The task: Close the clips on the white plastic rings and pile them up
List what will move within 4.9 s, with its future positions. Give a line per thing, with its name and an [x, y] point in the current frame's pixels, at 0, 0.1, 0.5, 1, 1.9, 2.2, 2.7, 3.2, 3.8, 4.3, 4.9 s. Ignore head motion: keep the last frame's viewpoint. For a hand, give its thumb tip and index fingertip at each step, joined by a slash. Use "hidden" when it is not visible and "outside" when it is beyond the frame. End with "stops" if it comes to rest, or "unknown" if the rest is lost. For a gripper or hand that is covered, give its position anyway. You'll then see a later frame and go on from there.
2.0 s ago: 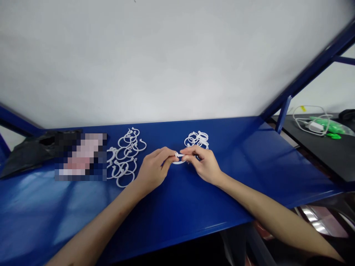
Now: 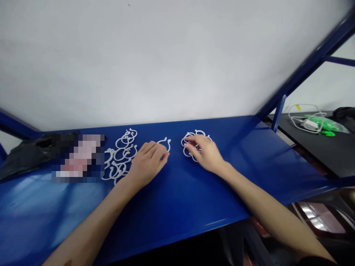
white plastic clip ring: [163, 146] [170, 151] [174, 153] [174, 156] [209, 138] [212, 143] [209, 144] [206, 146] hidden hidden hidden
white plastic clip ring: hidden hidden hidden hidden hidden hidden [151, 139] [176, 158] [188, 147] [207, 149] hidden
left hand: [167, 153]/[166, 158] [173, 158]/[171, 163] [179, 164]/[178, 169] [172, 153]/[172, 154] [140, 146]/[135, 147] [136, 142]/[135, 136] [146, 135]/[146, 130] [171, 155]/[173, 158] [165, 150]/[163, 148] [131, 147]/[131, 145] [171, 154]/[173, 146]
right hand: [186, 145]/[185, 140] [178, 155]/[176, 148] [178, 156]/[178, 152] [179, 156]/[177, 155] [212, 133]/[212, 133] [214, 138]/[213, 139] [199, 137]/[200, 134] [181, 157]/[176, 153] [190, 145]/[186, 144] [207, 145]/[206, 147] [182, 159]/[180, 149]

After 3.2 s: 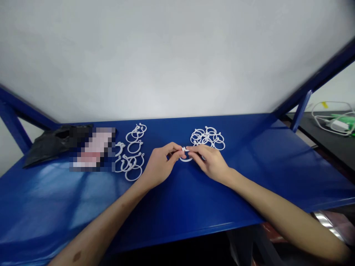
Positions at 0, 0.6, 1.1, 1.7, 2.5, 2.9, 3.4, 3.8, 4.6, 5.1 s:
white plastic clip ring: [186, 154] [199, 144] [218, 147] hidden hidden hidden hidden hidden hidden hidden
white plastic clip ring: hidden hidden hidden [181, 151] [186, 155] [185, 159] [217, 134] hidden hidden hidden
white plastic clip ring: hidden hidden hidden [140, 129] [140, 129] [140, 129] hidden hidden [160, 137] [188, 153]
left hand: [181, 151]/[183, 154] [175, 146]/[172, 144] [141, 142]/[141, 140] [182, 150]/[183, 142] [186, 152]/[184, 151] [182, 156]/[185, 160] [151, 135]/[145, 129] [145, 139]/[145, 136] [161, 139]/[160, 142] [183, 154]/[184, 154]
right hand: [192, 154]/[186, 150] [201, 142]/[196, 141] [218, 144]/[216, 145] [192, 156]/[190, 146] [191, 155]/[189, 153] [191, 161]/[186, 161] [219, 129]/[217, 128] [219, 133]/[217, 135] [194, 152]/[191, 150] [191, 154]/[190, 151]

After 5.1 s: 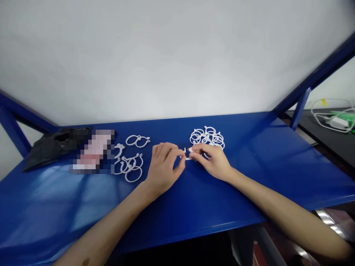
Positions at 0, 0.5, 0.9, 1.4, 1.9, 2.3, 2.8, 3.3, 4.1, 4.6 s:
white plastic clip ring: [187, 154] [187, 159] [187, 165] [210, 134] hidden hidden hidden hidden hidden hidden
white plastic clip ring: [142, 142] [142, 142] [142, 142] [144, 140] [146, 139] [175, 149] [185, 155] [184, 161] [217, 136] hidden
white plastic clip ring: [132, 140] [132, 140] [132, 140] hidden hidden hidden hidden hidden [167, 153] [184, 161]
left hand: [182, 155]/[183, 155] [183, 158]/[185, 163] [183, 162]/[183, 171] [154, 139]/[151, 135] [149, 141]/[151, 137] [176, 148]/[180, 141] [182, 152]/[185, 150] [183, 156]/[190, 156] [168, 149]/[167, 150] [185, 157]/[181, 167]
right hand: [190, 154]/[189, 152] [190, 162]/[190, 163] [188, 168]/[190, 170] [209, 131]/[207, 131] [209, 132]/[206, 132] [190, 157]/[186, 143] [190, 156]/[187, 154] [192, 163]/[186, 165] [216, 132]/[217, 132] [191, 155]/[187, 155]

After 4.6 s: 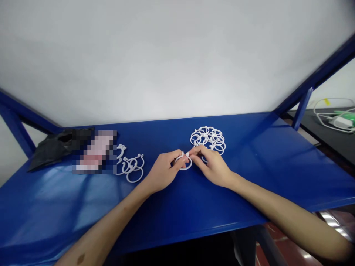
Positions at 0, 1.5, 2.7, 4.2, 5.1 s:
left hand: [186, 157]/[182, 168] [183, 161]/[185, 169] [144, 155]/[146, 151] [181, 159]/[182, 165] [183, 161]/[178, 159]
right hand: [192, 155]/[188, 155] [190, 166]/[189, 168] [195, 155]/[194, 154] [190, 166]/[183, 167] [190, 163]/[183, 160]

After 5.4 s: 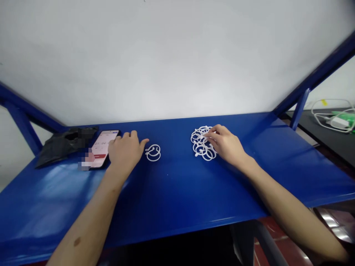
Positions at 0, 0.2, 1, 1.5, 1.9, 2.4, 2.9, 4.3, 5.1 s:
white plastic clip ring: [130, 146] [135, 145] [151, 139] [183, 150] [189, 151] [186, 160] [194, 151] hidden hidden
white plastic clip ring: hidden hidden [153, 140] [151, 141] [151, 141] [151, 141] [151, 141] [189, 157] [189, 161]
left hand: [147, 139]/[136, 137] [146, 140]/[138, 139] [154, 143]/[153, 144] [182, 159]/[181, 161] [184, 160]/[184, 159] [182, 158]/[181, 167] [178, 149]/[175, 151] [184, 158]/[181, 161] [186, 162]/[182, 165]
right hand: [207, 138]/[204, 136] [211, 142]/[207, 140] [198, 150]/[193, 149] [189, 160]/[186, 150] [195, 151]/[192, 145] [192, 162]/[185, 157] [200, 148]/[195, 145] [192, 156]/[187, 150] [194, 159]/[183, 155]

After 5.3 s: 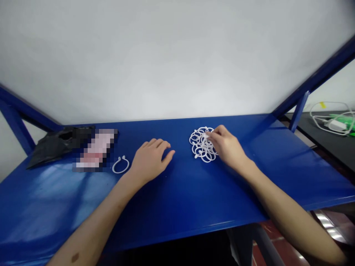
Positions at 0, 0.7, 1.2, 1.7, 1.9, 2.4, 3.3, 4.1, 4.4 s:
white plastic clip ring: [153, 153] [156, 153] [158, 145] [182, 165] [186, 167] [189, 159] [186, 156] [215, 135] [214, 137]
white plastic clip ring: [153, 157] [158, 155] [158, 153] [158, 153] [158, 153] [158, 153] [158, 153] [159, 154] [162, 153]
left hand: [172, 151]/[169, 149] [156, 147]/[154, 150] [155, 141]/[150, 146] [185, 161]/[178, 168] [187, 163]/[182, 167] [187, 163]/[183, 165] [181, 154]/[184, 153] [159, 153]/[164, 146] [159, 148]/[160, 149]
right hand: [210, 138]/[205, 135] [219, 131]/[222, 132] [210, 135]/[211, 132] [185, 167]/[184, 160] [189, 165]/[189, 166] [195, 156]/[196, 156] [190, 159]/[185, 157] [211, 132]/[208, 131] [211, 132]/[210, 133]

